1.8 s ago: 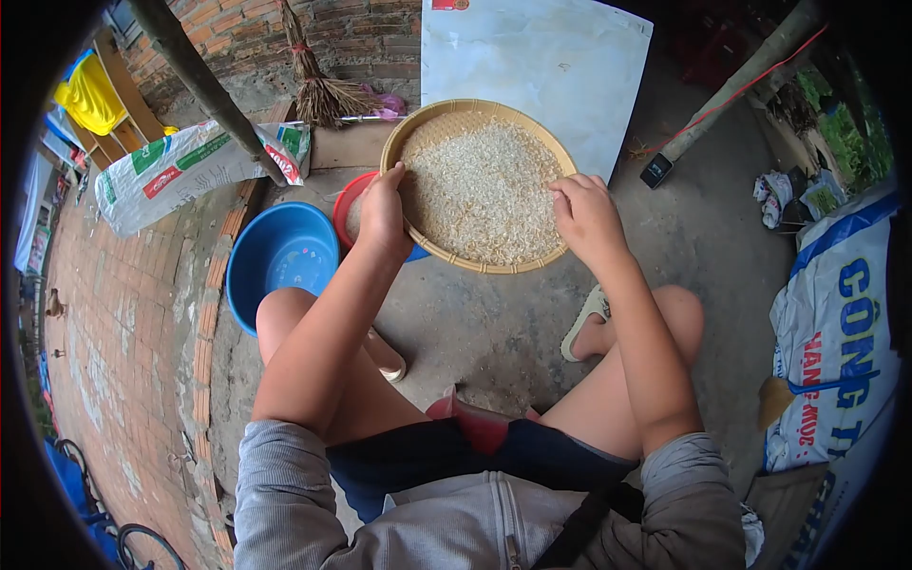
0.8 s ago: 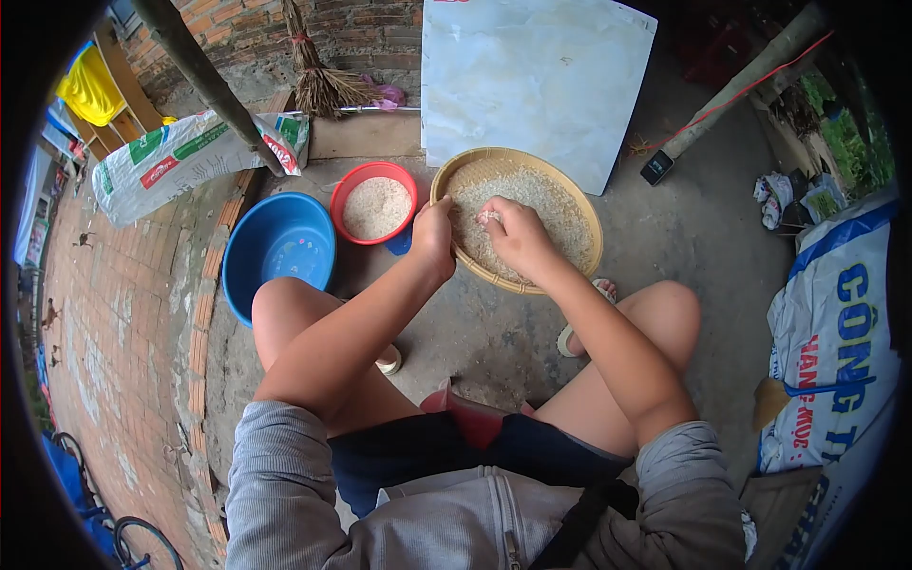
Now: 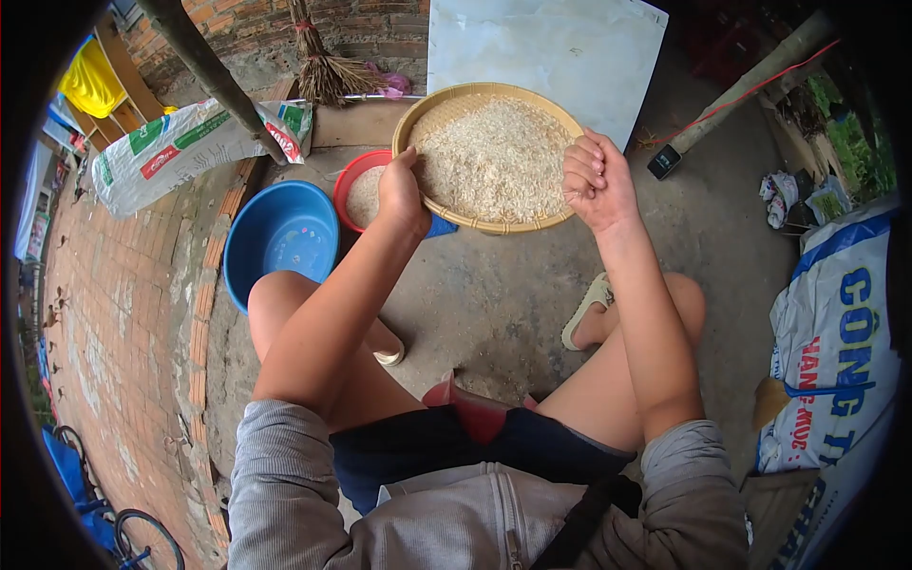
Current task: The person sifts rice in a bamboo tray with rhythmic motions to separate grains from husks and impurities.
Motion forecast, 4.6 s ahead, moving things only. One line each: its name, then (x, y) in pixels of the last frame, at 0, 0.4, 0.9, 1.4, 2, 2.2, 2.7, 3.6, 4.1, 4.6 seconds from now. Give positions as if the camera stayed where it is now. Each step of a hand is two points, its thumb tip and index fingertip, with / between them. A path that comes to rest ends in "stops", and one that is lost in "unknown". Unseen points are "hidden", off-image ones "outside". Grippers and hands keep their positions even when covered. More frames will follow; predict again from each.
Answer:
round bamboo tray with rice: (490, 158) (452, 124) (412, 100) (398, 96) (404, 97) (416, 96) (446, 118) (532, 142) (481, 187) (492, 184)
left hand: (416, 148)/(432, 146) (367, 136)/(381, 126) (323, 113)/(339, 102) (321, 106)/(336, 98) (333, 107)/(342, 103) (344, 102)/(356, 96) (368, 113)/(382, 109) (452, 102)/(431, 79) (534, 163)/(520, 119) (567, 216)/(577, 195)
right hand: (587, 132)/(604, 159) (601, 144)/(618, 169) (525, 200)/(529, 207) (523, 213)/(524, 215) (514, 197)/(503, 214) (507, 220)/(502, 227) (561, 175)/(540, 191) (636, 141)/(600, 137) (583, 161)/(552, 167) (583, 166)/(555, 173)

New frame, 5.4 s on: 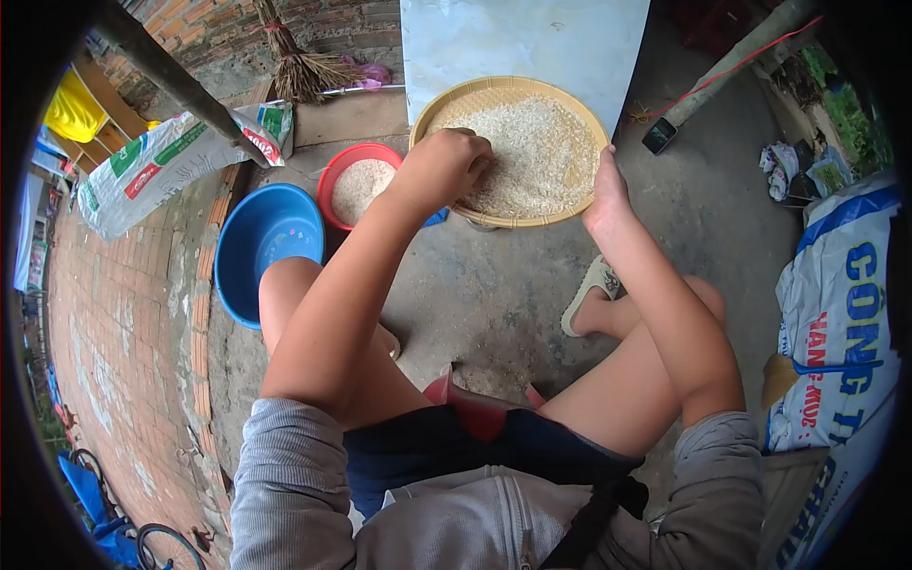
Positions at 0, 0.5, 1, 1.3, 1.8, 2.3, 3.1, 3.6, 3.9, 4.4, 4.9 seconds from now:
round bamboo tray with rice: (510, 151) (506, 162) (518, 155) (531, 137) (601, 135) (604, 137) (545, 149) (527, 166) (504, 161) (460, 140) (473, 140)
left hand: (484, 163)/(488, 157) (503, 148)/(505, 144) (507, 155)/(525, 140) (541, 148)/(546, 143) (514, 117)/(515, 120) (505, 162)/(507, 157) (468, 109)/(478, 97) (460, 136)/(451, 123) (440, 131)/(431, 126) (402, 117)/(382, 114) (396, 117)/(383, 115)
right hand: (606, 145)/(575, 147) (601, 154)/(572, 154) (609, 155)/(583, 157) (617, 148)/(593, 148) (670, 160)/(649, 157) (675, 163)/(653, 156) (636, 137)/(608, 137) (608, 143)/(588, 155) (570, 154)/(572, 162) (517, 130)/(546, 127) (528, 128)/(555, 118)

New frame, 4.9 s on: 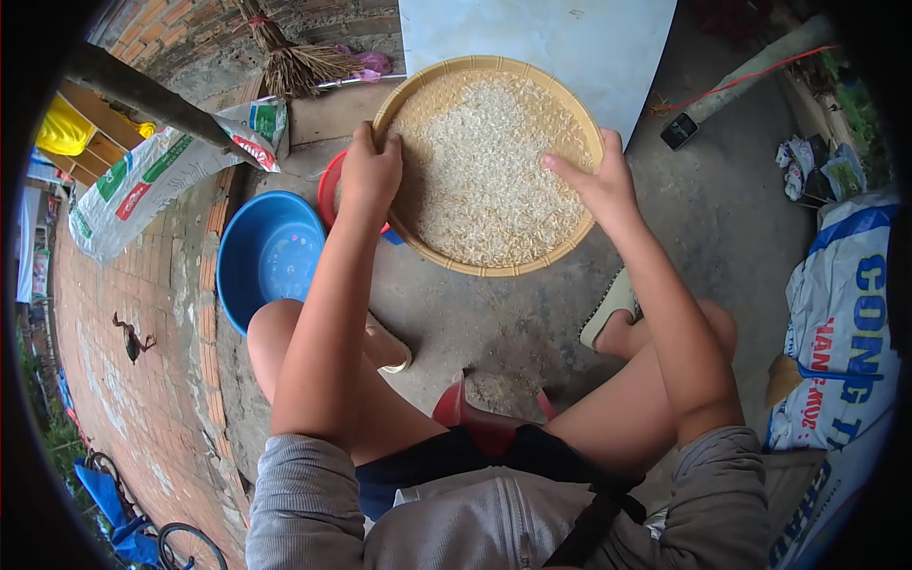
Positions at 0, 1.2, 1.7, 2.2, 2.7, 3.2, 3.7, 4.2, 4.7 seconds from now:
round bamboo tray with rice: (487, 165) (562, 195) (573, 187) (549, 182) (555, 183) (544, 184) (531, 200) (533, 193) (533, 189)
left hand: (396, 138)/(381, 133) (514, 185)/(472, 153) (512, 181)/(467, 154) (499, 170)/(446, 141) (509, 168)/(454, 145) (496, 176)/(436, 149) (474, 178)/(430, 164) (474, 176)/(431, 163) (469, 166)/(430, 156)
right hand: (552, 154)/(582, 137) (623, 179)/(638, 172) (640, 159)/(659, 150) (617, 160)/(629, 158) (624, 159)/(634, 160) (618, 153)/(626, 152) (588, 179)/(608, 173) (592, 169)/(607, 165) (599, 166)/(621, 169)

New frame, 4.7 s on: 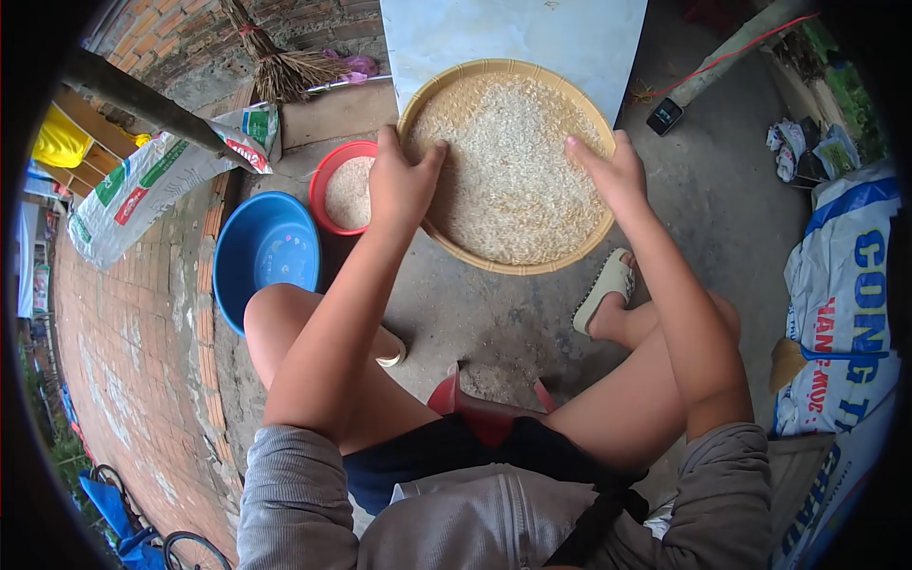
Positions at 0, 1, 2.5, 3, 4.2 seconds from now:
round bamboo tray with rice: (507, 165) (494, 168) (461, 184) (464, 195) (564, 156)
left hand: (443, 145)/(406, 139) (423, 137)/(384, 106) (499, 228)/(481, 221) (475, 174)/(467, 202) (445, 129)/(471, 125)
right hand: (571, 140)/(596, 143) (599, 135)/(583, 145) (557, 148)/(545, 154) (556, 154)/(544, 163) (652, 170)/(640, 172)

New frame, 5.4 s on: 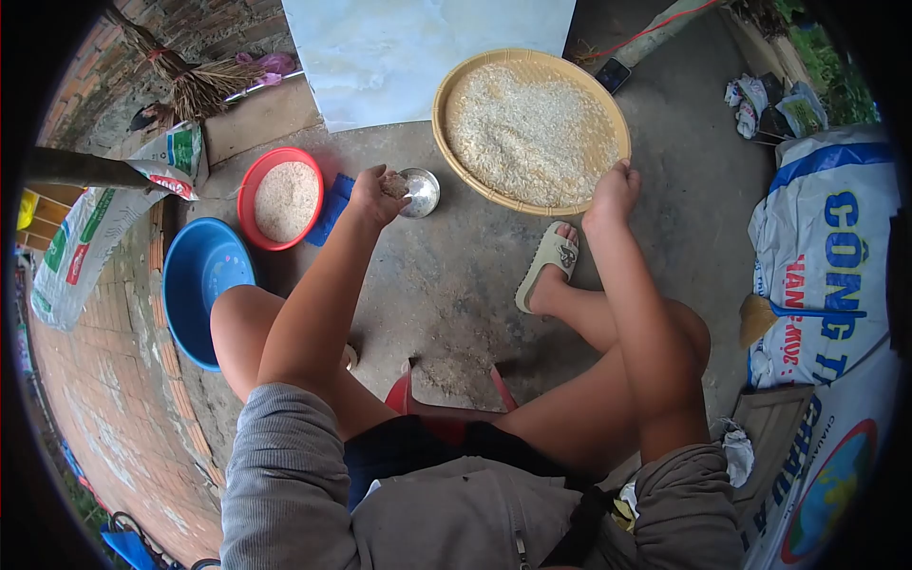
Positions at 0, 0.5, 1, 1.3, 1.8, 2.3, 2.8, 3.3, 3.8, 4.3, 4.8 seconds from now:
round bamboo tray with rice: (532, 131) (488, 145) (409, 152) (402, 169) (406, 168) (387, 161) (375, 175) (397, 176) (389, 173) (400, 168) (379, 178)
left hand: (381, 168)/(395, 173) (341, 121)/(358, 122) (298, 113)/(307, 102) (294, 158)/(287, 144) (298, 160)/(296, 149) (292, 143)/(284, 141) (282, 144)/(274, 142) (315, 166)/(299, 167) (295, 179)/(283, 184) (308, 174)/(290, 178) (265, 159)/(264, 165)
right hand: (625, 160)/(612, 162) (593, 153)/(578, 156) (533, 114)/(524, 127) (517, 110)/(517, 122) (518, 101)/(523, 112) (482, 114)/(507, 118) (458, 142)/(488, 139) (465, 137)/(498, 126) (466, 115)/(487, 114) (485, 116)/(503, 115) (485, 136)/(495, 138)

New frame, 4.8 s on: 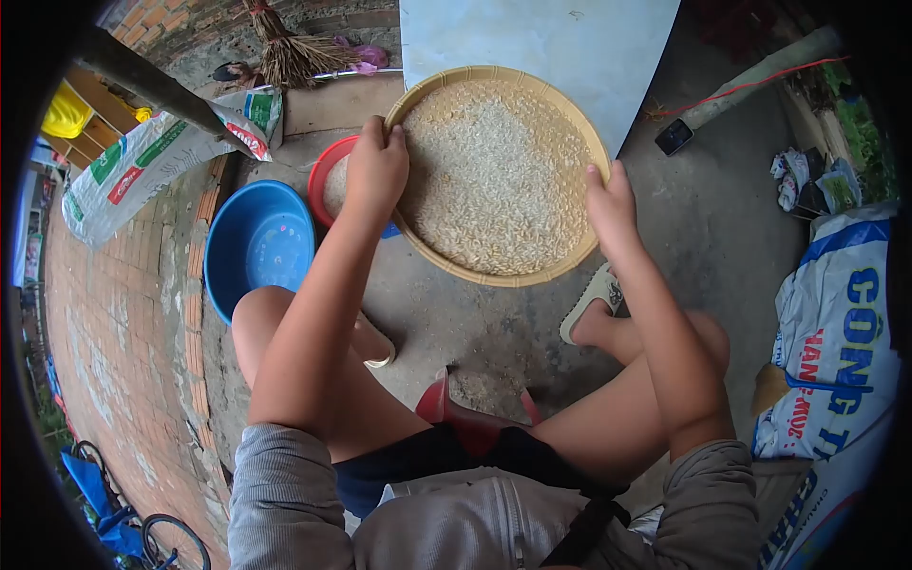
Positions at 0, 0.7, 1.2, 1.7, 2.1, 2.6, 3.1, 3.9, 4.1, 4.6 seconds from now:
round bamboo tray with rice: (497, 175) (519, 173) (524, 165) (508, 165) (506, 172) (532, 176) (587, 171) (540, 156) (520, 155) (503, 177)
left hand: (399, 127)/(390, 133) (436, 111)/(415, 115) (547, 153)/(512, 93) (580, 214)/(581, 162) (551, 197)/(535, 186) (528, 154)/(540, 162) (477, 137)/(489, 142) (424, 91)/(435, 108) (437, 97)/(457, 112) (408, 150)/(421, 151)
right hand: (591, 163)/(595, 168) (618, 173)/(605, 182) (626, 170)/(616, 177) (604, 167)/(596, 171) (598, 171)/(588, 178) (619, 184)/(613, 193) (660, 199)/(653, 203) (633, 166)/(621, 170) (618, 145)/(605, 154) (590, 146)/(579, 155)

